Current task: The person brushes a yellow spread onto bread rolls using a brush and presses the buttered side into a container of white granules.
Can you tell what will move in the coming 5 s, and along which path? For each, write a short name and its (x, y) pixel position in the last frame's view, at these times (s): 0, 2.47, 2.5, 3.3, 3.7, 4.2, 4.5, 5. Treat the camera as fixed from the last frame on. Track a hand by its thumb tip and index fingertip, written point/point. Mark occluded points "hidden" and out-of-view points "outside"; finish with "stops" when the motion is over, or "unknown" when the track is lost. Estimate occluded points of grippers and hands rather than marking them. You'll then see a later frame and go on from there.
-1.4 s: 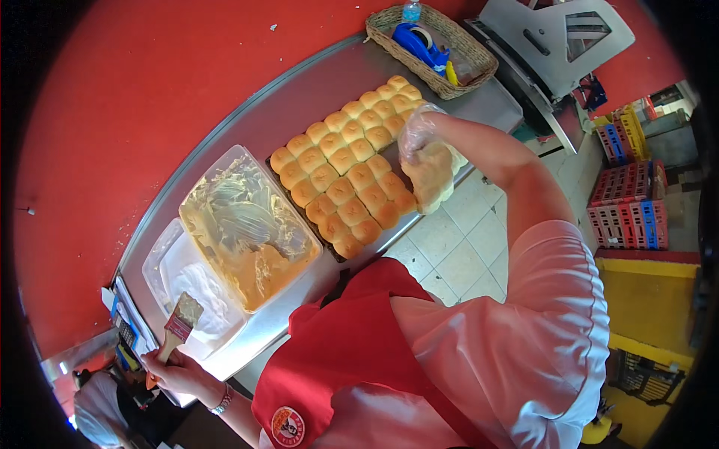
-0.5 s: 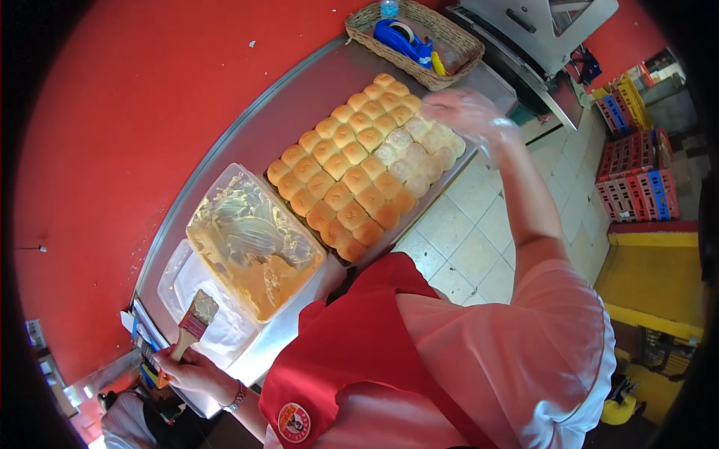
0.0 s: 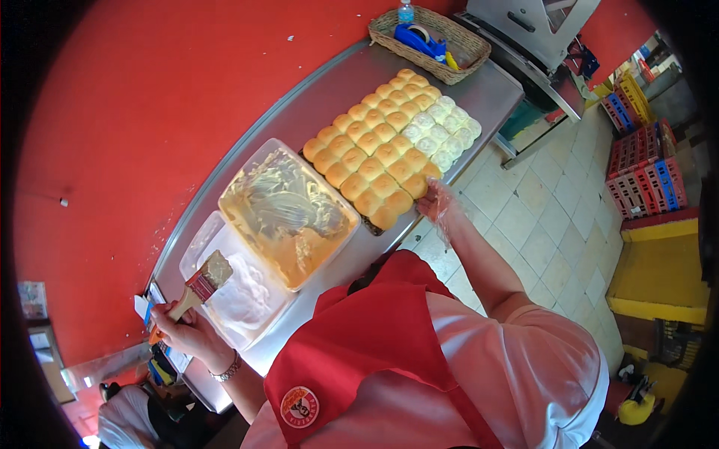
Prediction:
pastry brush with orange-tipped handle: (193, 293) (199, 188) (210, 196) (311, 259) (310, 265) (272, 249) (194, 207) (310, 266)
slab of six bread rolls: (408, 167) (306, 190) (308, 187) (305, 172) (311, 163) hidden hidden hidden
left hand: (152, 312)/(168, 313) (196, 166)/(202, 182) (217, 185)/(219, 198) (319, 252)/(314, 260) (322, 265)/(307, 265) (276, 234)/(269, 246) (184, 191)/(198, 205) (314, 265)/(307, 279)
right hand: (425, 178)/(420, 184) (332, 161)/(278, 173) (332, 159)/(278, 170) (328, 145)/(280, 152) (317, 158)/(274, 155) unknown

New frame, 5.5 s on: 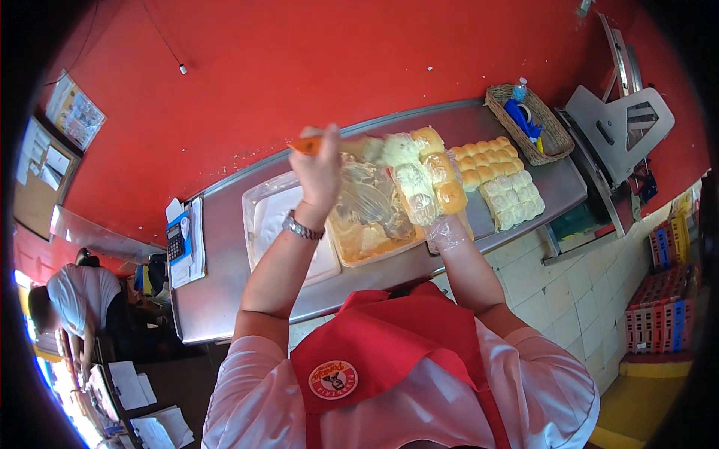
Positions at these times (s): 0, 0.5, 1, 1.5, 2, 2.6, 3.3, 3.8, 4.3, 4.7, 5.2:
pastry brush with orange-tipped handle: (340, 147) (360, 138) (397, 217) (417, 247) (414, 250) (333, 163) (417, 246) (400, 204) (370, 218) (342, 193) (383, 141)
slab of six bread rolls: (424, 175) (415, 183) (422, 178) (422, 171) (421, 167) (418, 172) (422, 173) (416, 174) (440, 177) (425, 193) (404, 184)
left hand: (336, 127)/(336, 144) (374, 126)/(364, 143) (400, 213)/(387, 217) (416, 249)/(412, 247) (421, 238)/(403, 245) (316, 152)/(318, 166) (420, 257)/(407, 260) (403, 198)/(396, 203) (372, 219)/(361, 217) (339, 166)/(337, 176) (385, 130)/(384, 144)
right hand: (451, 152)/(415, 137) (449, 156)/(416, 144) (455, 154)/(418, 138) (446, 150)/(413, 136) (446, 148)/(416, 133) (445, 147)/(417, 133) (452, 151)/(421, 136) (454, 150)/(422, 135) (471, 163)/(439, 148) (457, 176)/(416, 165) (437, 161)/(403, 147)

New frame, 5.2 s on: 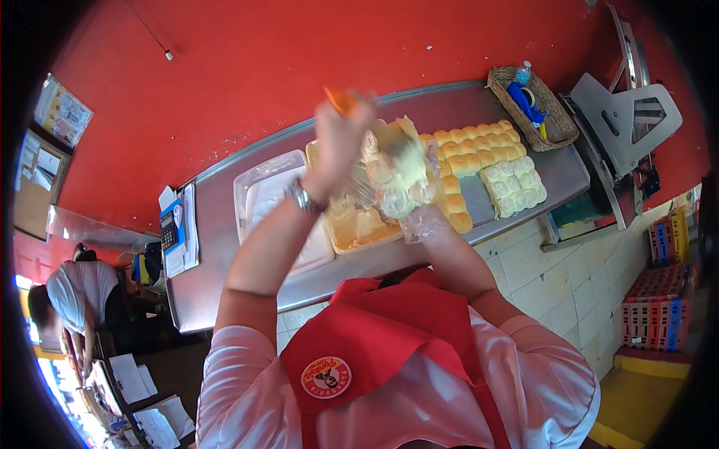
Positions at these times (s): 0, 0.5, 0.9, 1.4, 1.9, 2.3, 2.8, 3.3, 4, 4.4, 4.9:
pastry brush with orange-tipped handle: (373, 125) (403, 146) (451, 232) (463, 240) (383, 118) (367, 209) (332, 248) (152, 262) (157, 288) (229, 310) (129, 283)
slab of six bread rolls: (398, 168) (419, 161) (414, 149) (420, 149) (403, 163) (360, 152) (269, 199) (228, 257) (211, 261) (204, 265) (207, 274)
left hand: (375, 113)/(374, 128) (406, 145)/(401, 151) (453, 226)/(450, 231) (473, 246)/(465, 248) (389, 99)/(377, 117) (381, 199)/(375, 201) (337, 250)/(331, 260) (151, 248)/(154, 264) (141, 279)/(150, 290) (213, 296)/(213, 305) (116, 271)/(125, 278)
right hand: (434, 145)/(397, 129) (440, 140)/(411, 121) (450, 137)/(412, 120) (453, 133)/(420, 120) (435, 137)/(403, 116) (384, 133)/(358, 132) (268, 162)/(236, 174) (219, 217)/(192, 229) (199, 220)/(173, 242) (196, 228)/(173, 250) (194, 232)/(171, 251)

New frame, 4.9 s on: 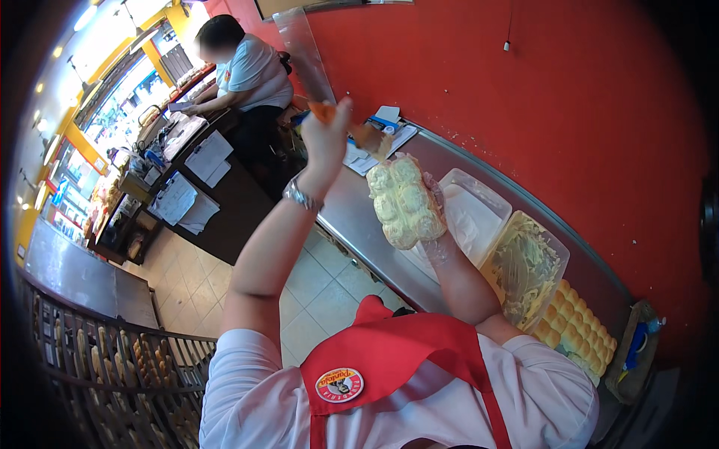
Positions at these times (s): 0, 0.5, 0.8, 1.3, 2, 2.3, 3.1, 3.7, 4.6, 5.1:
pastry brush with orange-tipped handle: (354, 130) (363, 139) (450, 266) (429, 263) (360, 167) (403, 205) (407, 129) (416, 163) (315, 195) (299, 201)
slab of six bread rolls: (404, 201) (412, 192) (426, 187) (442, 188) (438, 189) (430, 193) (431, 200) (446, 202) (444, 230) (445, 238)
left hand: (356, 112)/(354, 124) (360, 120)/(358, 133) (450, 272)/(445, 272) (432, 266)/(422, 273) (346, 158)/(347, 170) (409, 193)/(400, 197) (417, 112)/(407, 120) (411, 158)/(406, 166) (301, 178)/(302, 188) (288, 186)/(288, 196)
right hand: (433, 171)/(402, 157) (439, 168)/(410, 157) (449, 172)/(428, 159) (469, 171)/(446, 156) (466, 172)/(445, 157) (461, 174)/(434, 158) (461, 176)/(438, 155) (472, 180)/(449, 162) (434, 219)/(449, 206) (447, 227)/(454, 222)

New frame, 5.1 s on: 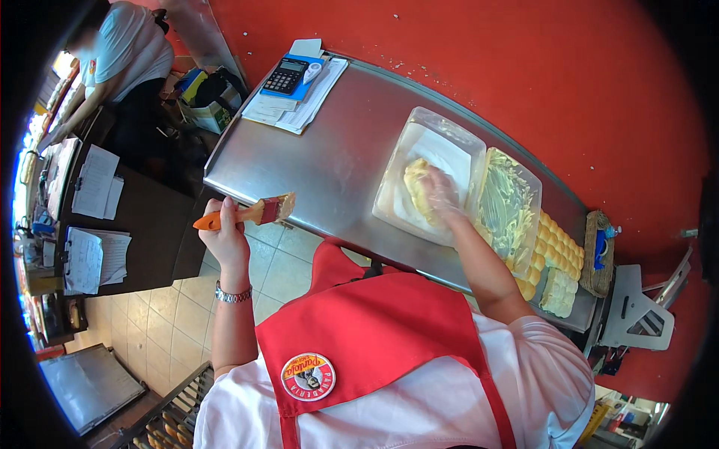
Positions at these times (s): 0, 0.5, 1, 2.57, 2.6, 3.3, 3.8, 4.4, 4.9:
pastry brush with orange-tipped handle: (249, 213) (249, 208) (249, 215) (263, 228) (264, 227) (304, 205) (424, 188) (465, 236) (475, 230)
slab of six bread rolls: (422, 190) (444, 179) (441, 189) (426, 191) (424, 192) (442, 174) (567, 286) (538, 283) (535, 281)
left hand: (225, 198)/(230, 212) (223, 192)/(228, 207) (226, 200)/(231, 214) (246, 214)/(248, 231) (246, 213)/(247, 231) (274, 188)/(278, 196) (413, 165)/(408, 163) (464, 218)/(454, 225) (471, 217)/(464, 225)
right hand: (423, 178)/(427, 170) (474, 168)/(459, 166) (458, 178)/(443, 175) (445, 173)/(434, 173) (445, 174)/(433, 174) (475, 172)/(464, 167) (586, 272)/(582, 268) (552, 268)/(546, 265) (572, 262)/(570, 260)

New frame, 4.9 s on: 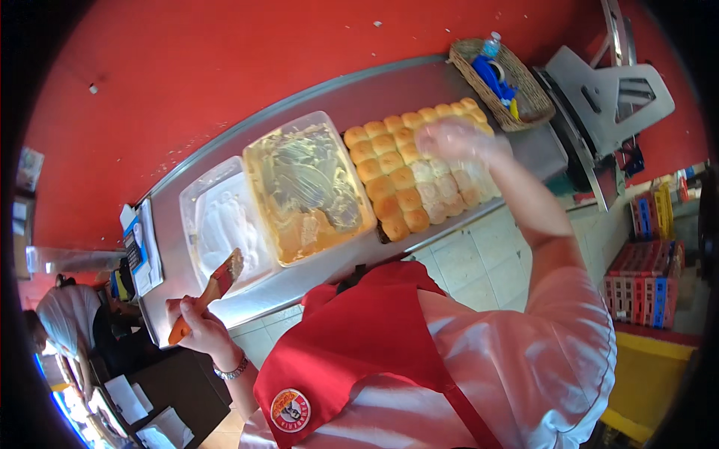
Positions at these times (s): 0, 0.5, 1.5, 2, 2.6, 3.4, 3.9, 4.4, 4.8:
pastry brush with orange-tipped handle: (210, 293) (170, 314) (139, 341) (165, 266) (197, 224) (282, 141) (283, 154) (272, 186) (265, 218)
slab of six bread rolls: (398, 203) (398, 203) (416, 202) (336, 224) (428, 137) (489, 178) (488, 214) (429, 201) (288, 169)
left hand: (182, 302)/(188, 308) (160, 306)/(164, 315) (132, 337)/(136, 343) (158, 259)/(159, 265) (194, 215)/(194, 223) (286, 144)/(282, 139) (279, 161)/(274, 155) (289, 171)/(276, 166) (272, 223)/(258, 229)
right hand: (423, 150)/(426, 148) (415, 222)/(401, 218) (445, 189)/(449, 158) (391, 185)/(388, 127) (375, 122)/(363, 106) (509, 165)/(492, 141) (513, 204)/(498, 176) (435, 177)/(439, 171) (318, 155)/(301, 150)

